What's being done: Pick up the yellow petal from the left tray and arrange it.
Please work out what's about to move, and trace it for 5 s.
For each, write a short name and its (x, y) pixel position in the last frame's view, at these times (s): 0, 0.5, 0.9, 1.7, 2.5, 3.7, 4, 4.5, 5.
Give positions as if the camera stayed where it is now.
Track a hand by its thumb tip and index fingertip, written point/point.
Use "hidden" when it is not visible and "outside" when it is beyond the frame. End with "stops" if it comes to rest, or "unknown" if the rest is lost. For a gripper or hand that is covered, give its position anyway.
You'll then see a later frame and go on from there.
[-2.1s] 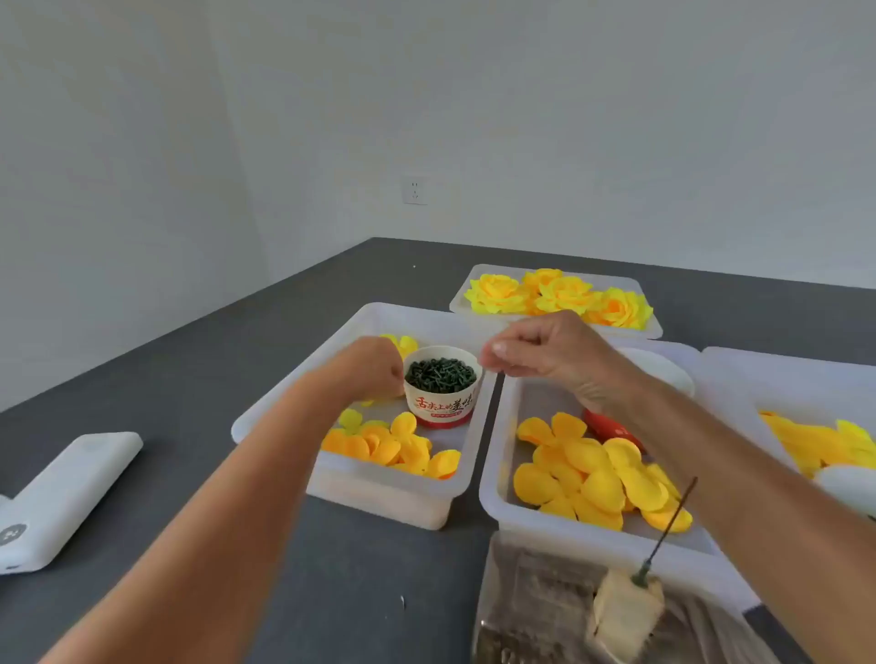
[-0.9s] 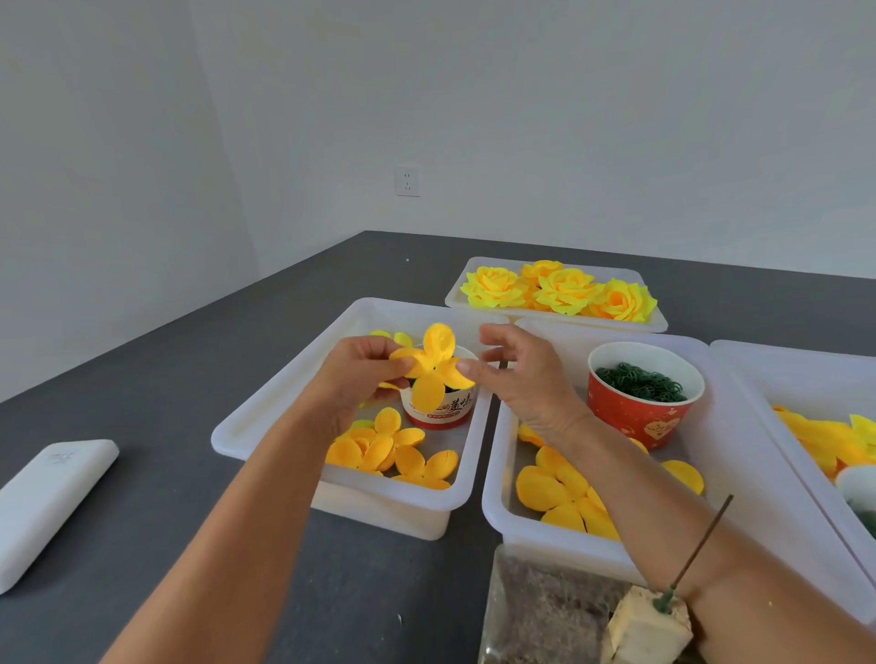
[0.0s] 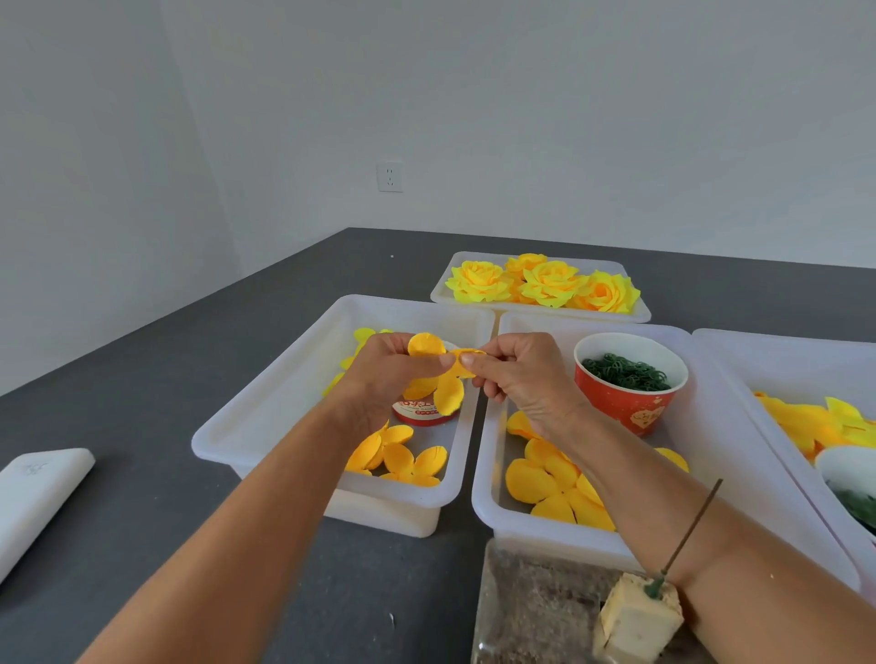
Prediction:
small orange-yellow petal: (438, 371) (443, 365) (434, 371) (446, 383) (431, 346) (469, 374) (466, 374) (461, 354) (458, 365)
left hand: (455, 357)/(455, 359) (460, 348)/(457, 353) (449, 344)/(452, 348) (460, 357)/(458, 357) (447, 340)/(461, 345) (458, 349)/(460, 356) (463, 346)/(458, 352) (462, 338)/(457, 340) (448, 341)/(458, 346)
right hand: (461, 357)/(467, 367) (465, 349)/(472, 356) (454, 345)/(450, 357) (465, 352)/(469, 364) (462, 334)/(452, 344) (469, 344)/(464, 335) (470, 326)/(467, 347) (482, 346)/(486, 359) (472, 340)/(463, 352)

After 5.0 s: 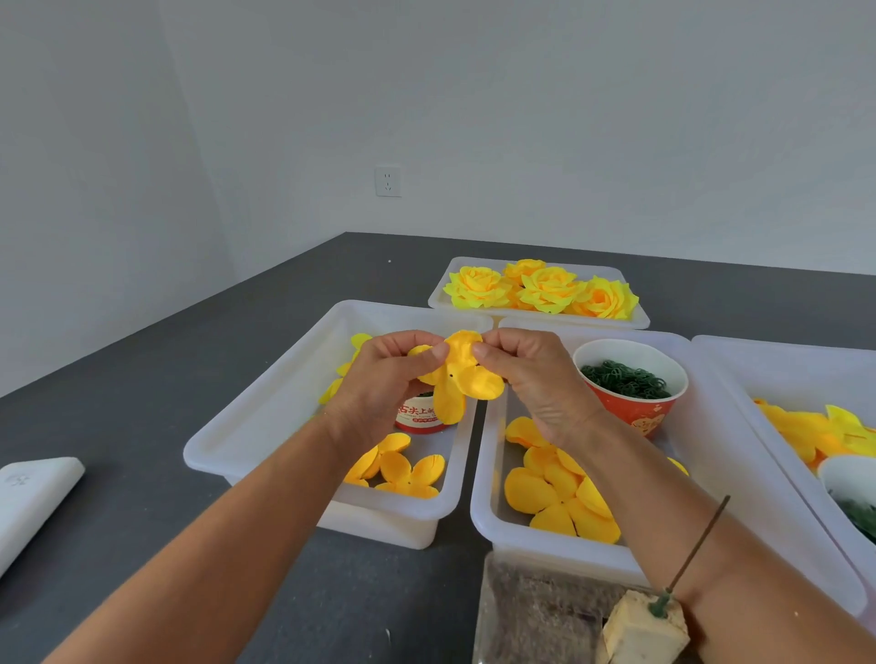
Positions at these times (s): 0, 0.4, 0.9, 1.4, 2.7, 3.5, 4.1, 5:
small orange-yellow petal: (456, 372) (454, 376) (450, 366) (474, 374) (466, 381) (462, 377) (454, 348) (449, 361)
left hand: (446, 348)/(457, 353) (444, 348)/(455, 357) (433, 341)/(446, 351) (456, 359)/(459, 370) (437, 338)/(444, 344) (457, 359)/(459, 359) (437, 360)/(435, 354) (442, 363)/(437, 363)
right hand: (470, 347)/(461, 359) (468, 351)/(465, 365) (456, 352)/(458, 359) (474, 346)/(462, 341) (451, 357)/(475, 369) (453, 366)/(462, 367) (491, 330)/(491, 340) (476, 346)/(472, 356)

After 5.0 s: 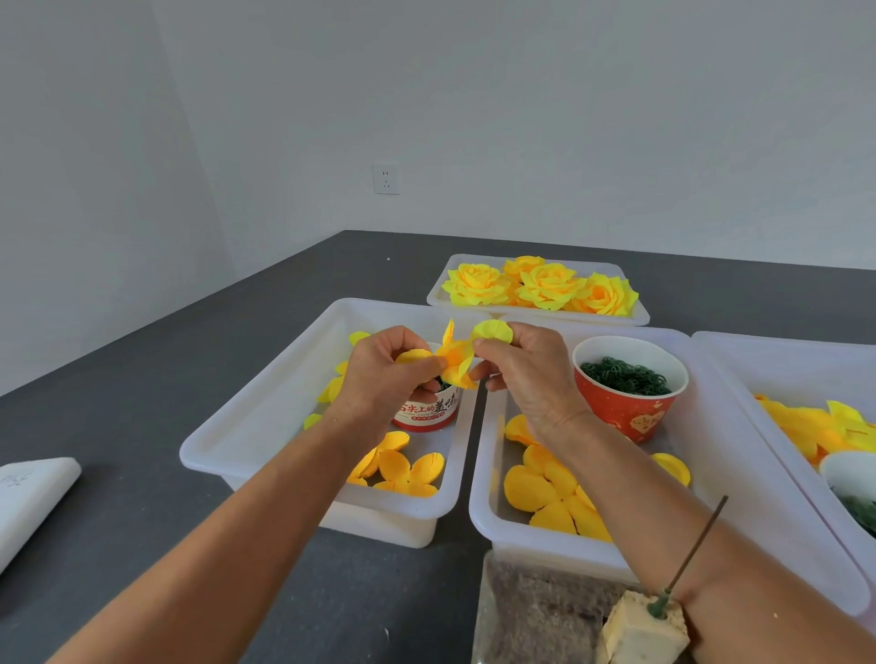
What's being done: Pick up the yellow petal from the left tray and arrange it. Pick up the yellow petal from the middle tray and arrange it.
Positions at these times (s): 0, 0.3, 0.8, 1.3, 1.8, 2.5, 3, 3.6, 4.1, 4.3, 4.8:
small orange-yellow petal: (446, 359) (418, 346) (384, 379) (385, 422) (391, 451) stops
small lime-yellow petal: (490, 334) (480, 332) (450, 373) (398, 462) (398, 462) hidden hidden hidden hidden hidden hidden
large rounded orange-yellow petal: hidden hidden hidden hidden (616, 473) (618, 484) (618, 488) (595, 396) (588, 397) (579, 395) (598, 401)
left hand: (441, 361)/(435, 361) (406, 354)/(415, 352) (358, 376)/(366, 382) (369, 381)/(373, 378) (396, 362)/(409, 373) (583, 383)/(591, 397) (563, 374)/(582, 381) (583, 374)/(577, 375) (582, 380)/(570, 375) (592, 372)/(587, 359) (578, 377)/(572, 371)
right hand: (474, 343)/(471, 353) (493, 340)/(486, 341) (450, 368)/(452, 362) (437, 412)/(404, 396) (523, 352)/(512, 348) (606, 469)/(588, 428) (599, 473)/(594, 447) (607, 382)/(601, 358) (589, 383)/(600, 374) (593, 381)/(586, 364) (589, 377)/(596, 371)

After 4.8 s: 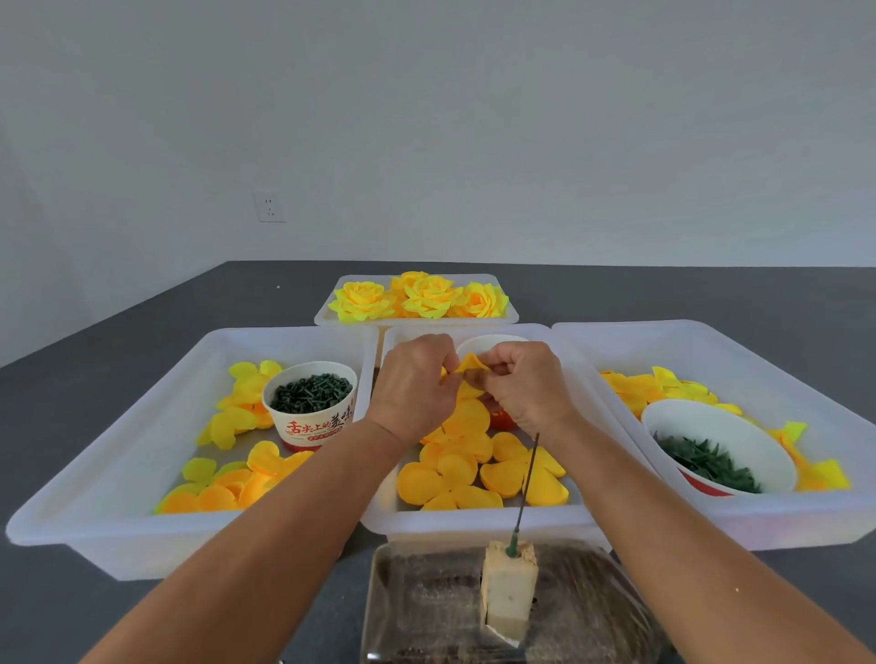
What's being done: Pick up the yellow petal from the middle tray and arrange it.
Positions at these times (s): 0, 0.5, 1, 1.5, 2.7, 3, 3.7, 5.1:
large rounded orange-yellow petal: (465, 387) (462, 375) (449, 374) (458, 389) (477, 385) (459, 372) (466, 380) (490, 370)
left hand: (455, 372)/(448, 367) (455, 361)/(441, 356) (460, 358)/(450, 355) (461, 355)/(456, 357) (468, 360)/(465, 347) (454, 347)/(457, 327) (458, 355)/(462, 338) (476, 384)/(462, 364)
right hand: (463, 370)/(466, 364) (467, 368)/(470, 370) (470, 361)/(458, 354) (466, 352)/(464, 360) (473, 341)/(495, 361) (474, 340)/(463, 345) (473, 340)/(473, 350) (492, 324)/(499, 343)

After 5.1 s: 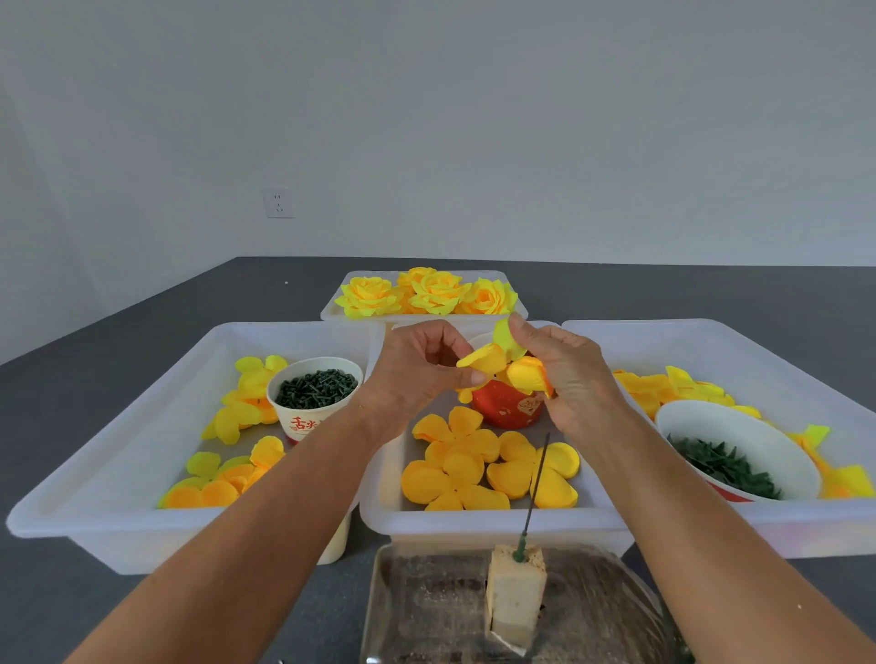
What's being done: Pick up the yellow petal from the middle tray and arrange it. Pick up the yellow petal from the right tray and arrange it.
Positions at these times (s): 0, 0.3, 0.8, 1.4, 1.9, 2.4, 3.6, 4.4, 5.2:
large rounded orange-yellow petal: (498, 367) (501, 375) (440, 319) (455, 347) (481, 379) (475, 361) (445, 397) (467, 394) (467, 394)
large rounded lime-yellow petal: (506, 338) (534, 343) (519, 367) (516, 454) stops
large rounded lime-yellow petal: hidden hidden hidden hidden hidden (494, 331) (532, 400) (541, 473) (541, 473)
left hand: (483, 381)/(469, 361) (488, 381)/(468, 366) (407, 307)/(409, 296) (433, 325)/(430, 320) (477, 358)/(474, 338) (473, 360)/(464, 336) (437, 349)/(443, 355) (452, 365)/(462, 339) (637, 340)/(637, 347)
right hand: (500, 320)/(508, 340) (535, 329)/(543, 341) (535, 342)/(533, 337) (491, 363)/(489, 368) (482, 338)/(501, 355) (488, 338)/(487, 344) (539, 350)/(545, 366) (520, 363)/(524, 363) (674, 395)/(693, 373)

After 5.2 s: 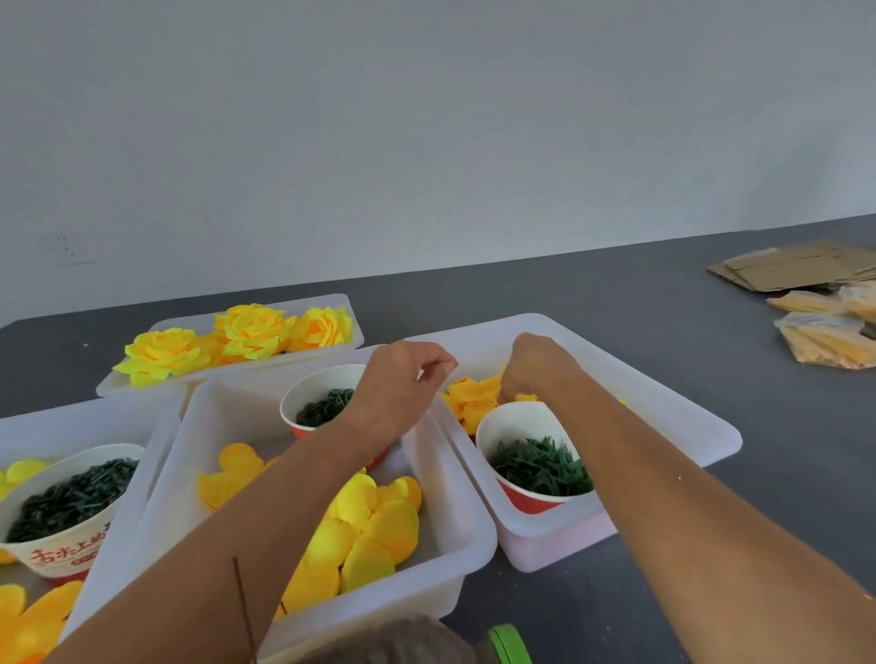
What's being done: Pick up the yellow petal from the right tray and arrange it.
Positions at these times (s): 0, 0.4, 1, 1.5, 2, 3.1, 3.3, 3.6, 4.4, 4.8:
pointed yellow petal: hidden (511, 357) (409, 360) (413, 364) (425, 387) (400, 348) (406, 353) (418, 365) (440, 360) (435, 369)
pointed lime-yellow petal: hidden hidden hidden hidden hidden (482, 356) (479, 378) hidden hidden hidden
left hand: (447, 357)/(452, 362) (425, 364)/(433, 367) (406, 348)/(404, 348) (394, 335)/(398, 357) (432, 355)/(423, 337) (373, 330)/(375, 330) (378, 335)/(377, 334) (390, 341)/(394, 343) (409, 342)/(412, 353) (412, 361)/(408, 355)
right hand: (505, 396)/(514, 374) (540, 336)/(535, 332) (435, 348)/(431, 346) (435, 344)/(437, 352) (425, 348)/(463, 360) (518, 328)/(515, 357) (511, 339)/(512, 348) (433, 323)/(431, 351) (457, 333)/(455, 340) (427, 365)/(434, 365)

